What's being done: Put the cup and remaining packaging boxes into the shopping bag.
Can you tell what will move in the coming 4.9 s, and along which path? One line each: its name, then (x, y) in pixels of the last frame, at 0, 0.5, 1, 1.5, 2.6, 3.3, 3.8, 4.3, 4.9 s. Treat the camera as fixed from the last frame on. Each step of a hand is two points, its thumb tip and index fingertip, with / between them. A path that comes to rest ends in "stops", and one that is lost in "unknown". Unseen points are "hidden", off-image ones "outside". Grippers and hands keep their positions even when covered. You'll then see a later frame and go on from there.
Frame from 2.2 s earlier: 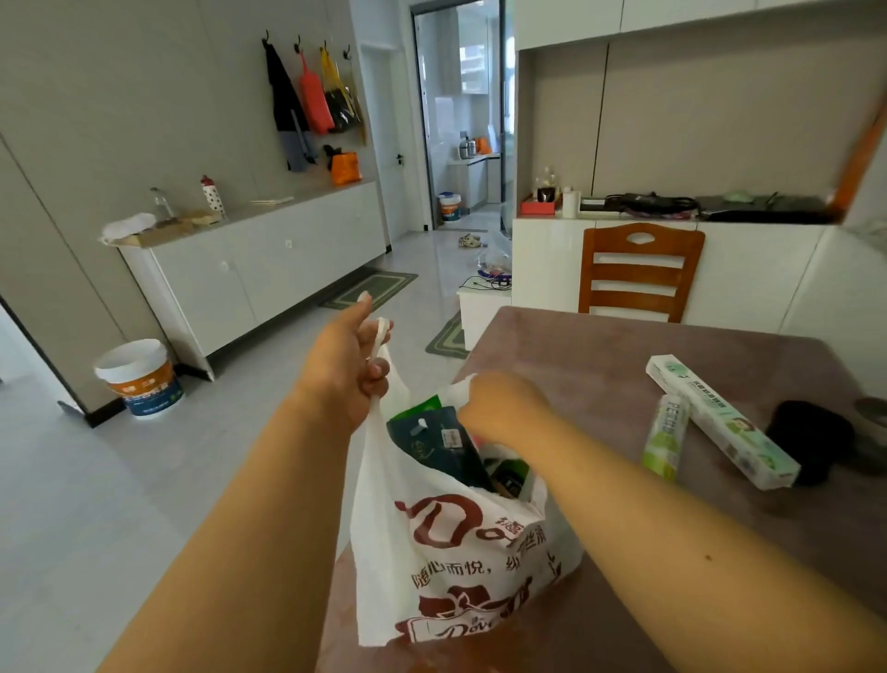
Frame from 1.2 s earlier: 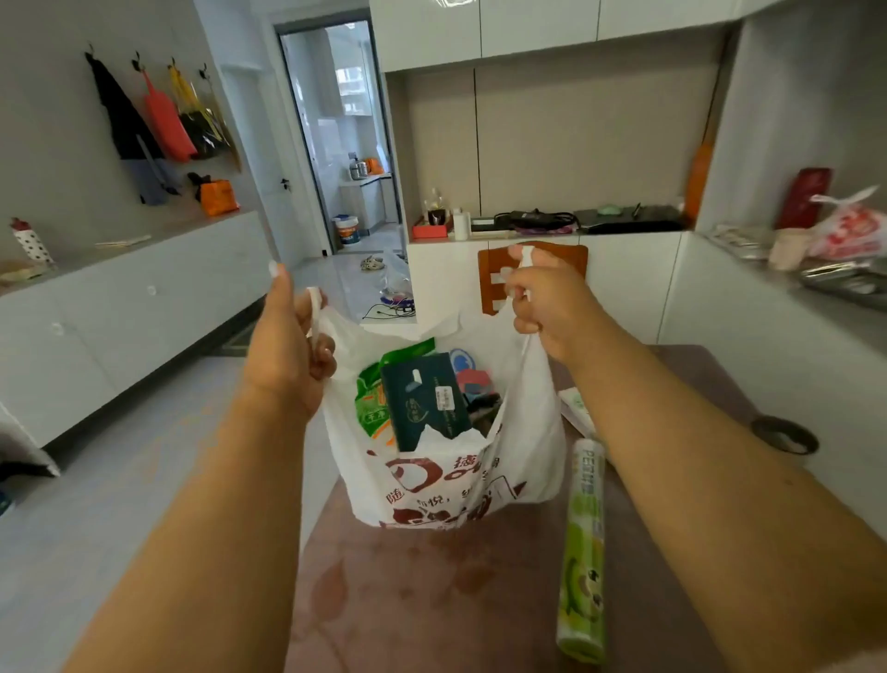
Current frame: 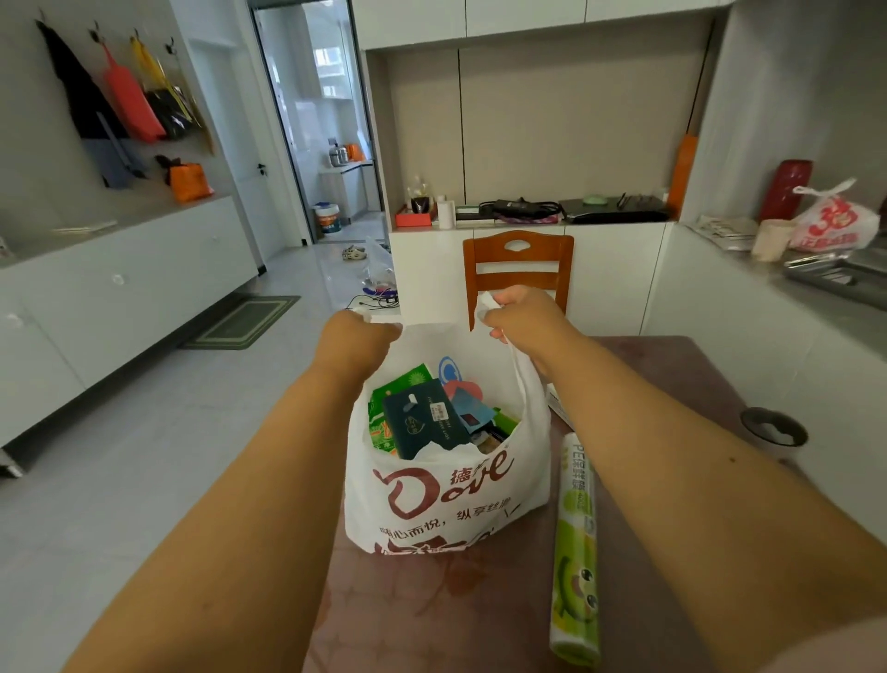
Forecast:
white Dove plastic shopping bag: (443, 461) (528, 464) (528, 464) (528, 464) (441, 469) (434, 459) stops
black roll-shaped item: hidden hidden (692, 444) (693, 450) (473, 397) (531, 384) stops
green and white plastic wrap roll: (575, 544) (575, 544) (575, 544) (575, 544) (575, 544) (575, 544) (580, 504) (633, 498) (596, 489)
long light green rectangular box: (559, 405) (559, 405) (559, 405) (559, 405) (559, 405) (559, 405) (620, 455) (678, 478) (657, 457)
left hand: (401, 323)/(389, 333) (567, 308)/(544, 292) (561, 364)/(566, 361) (508, 378)/(513, 372) (379, 313)/(396, 332) (557, 388)/(567, 402) (602, 541)/(561, 515) (661, 478)/(652, 485) (542, 407)/(554, 444)
right hand: (480, 308)/(486, 296) (621, 337)/(626, 333) (676, 460)/(697, 437) (670, 467)/(701, 460) (466, 399)/(486, 365) (623, 391)/(627, 400) (633, 486)/(648, 475) (670, 482)/(673, 493) (647, 418)/(616, 428)

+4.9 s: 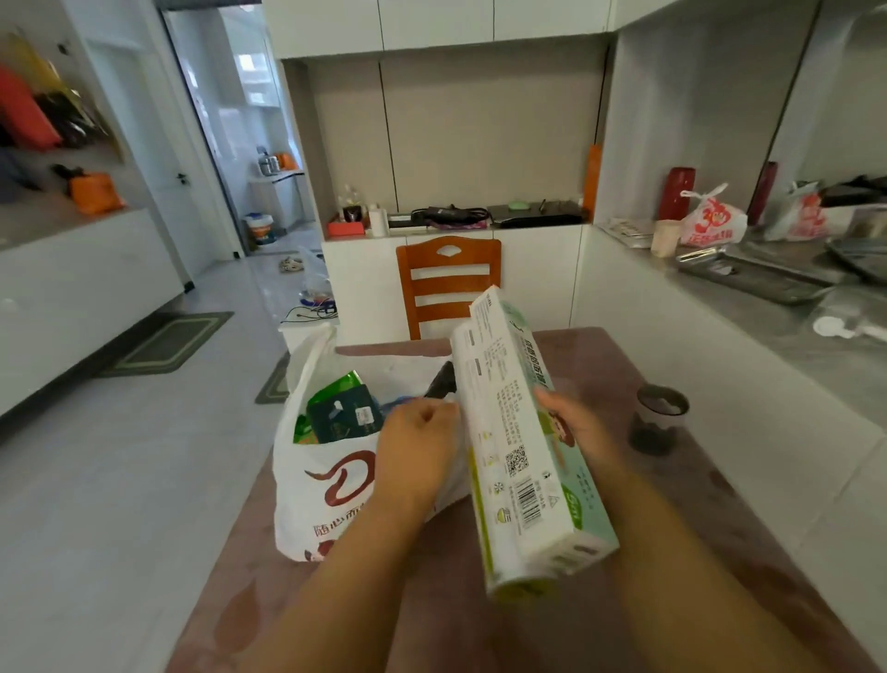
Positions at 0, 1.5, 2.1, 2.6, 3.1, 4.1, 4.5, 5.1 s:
white Dove plastic shopping bag: (353, 458) (347, 466) (348, 462) (357, 465) (372, 456) (418, 426) stops
green and white plastic wrap roll: (484, 465) (315, 392) (297, 390) (313, 416) (346, 406) (385, 386) (413, 379) (389, 395)
long light green rectangular box: (534, 430) (344, 355) (322, 355) (346, 387) (351, 381) (423, 362) (431, 362) (401, 367)
left hand: (445, 397)/(456, 430) (215, 282)/(282, 333) (199, 285)/(268, 327) (192, 288)/(255, 325) (208, 282)/(267, 310) (284, 262)/(327, 285) (309, 252)/(337, 281) (328, 283)/(331, 295)
right hand: (528, 398)/(505, 409) (361, 338)/(345, 360) (307, 333)/(324, 317) (291, 390)/(310, 375) (465, 330)/(483, 309) (379, 362)/(381, 359) (358, 374)/(371, 366) (402, 345)/(401, 348)

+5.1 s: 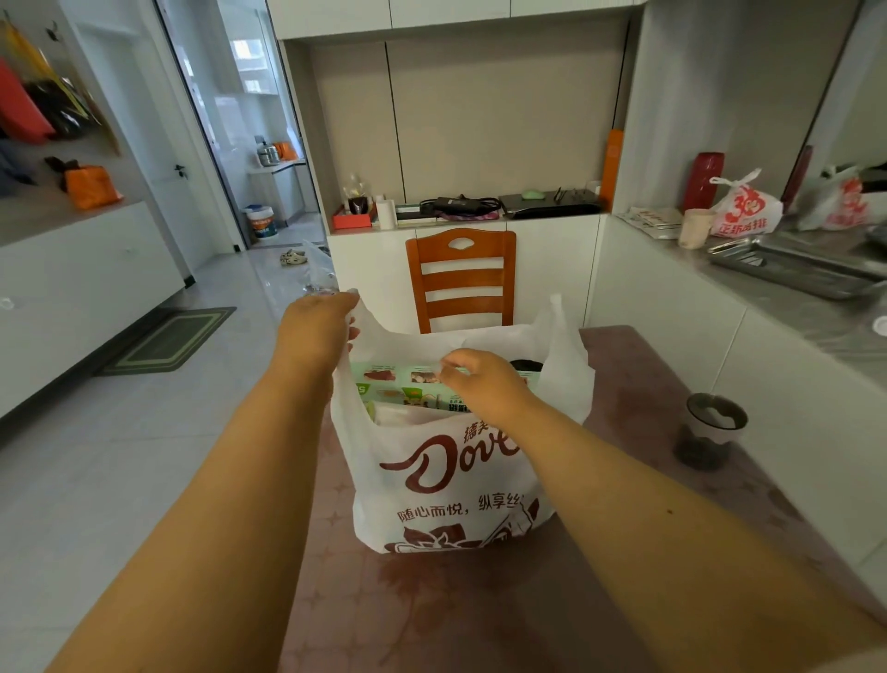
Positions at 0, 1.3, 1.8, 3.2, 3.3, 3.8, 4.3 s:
white Dove plastic shopping bag: (450, 447) (435, 440) (435, 440) (463, 452) (463, 451) (464, 450) (481, 443)
long light green rectangular box: (437, 386) (462, 383) stops
smoky translucent cup: (710, 432) (714, 419) (670, 398) (478, 349) (468, 356) (484, 356) (484, 356)
left hand: (352, 290)/(354, 303) (638, 391)/(647, 401) (550, 352)/(559, 354) (370, 295)/(353, 286) (372, 298)/(353, 288) (386, 294)/(376, 283) (397, 281)/(397, 276)
right hand: (436, 360)/(432, 362) (694, 429)/(706, 417) (678, 330)/(696, 361) (494, 364)/(501, 346) (483, 382)/(486, 365) (535, 332)/(551, 299) (528, 287)/(536, 242)

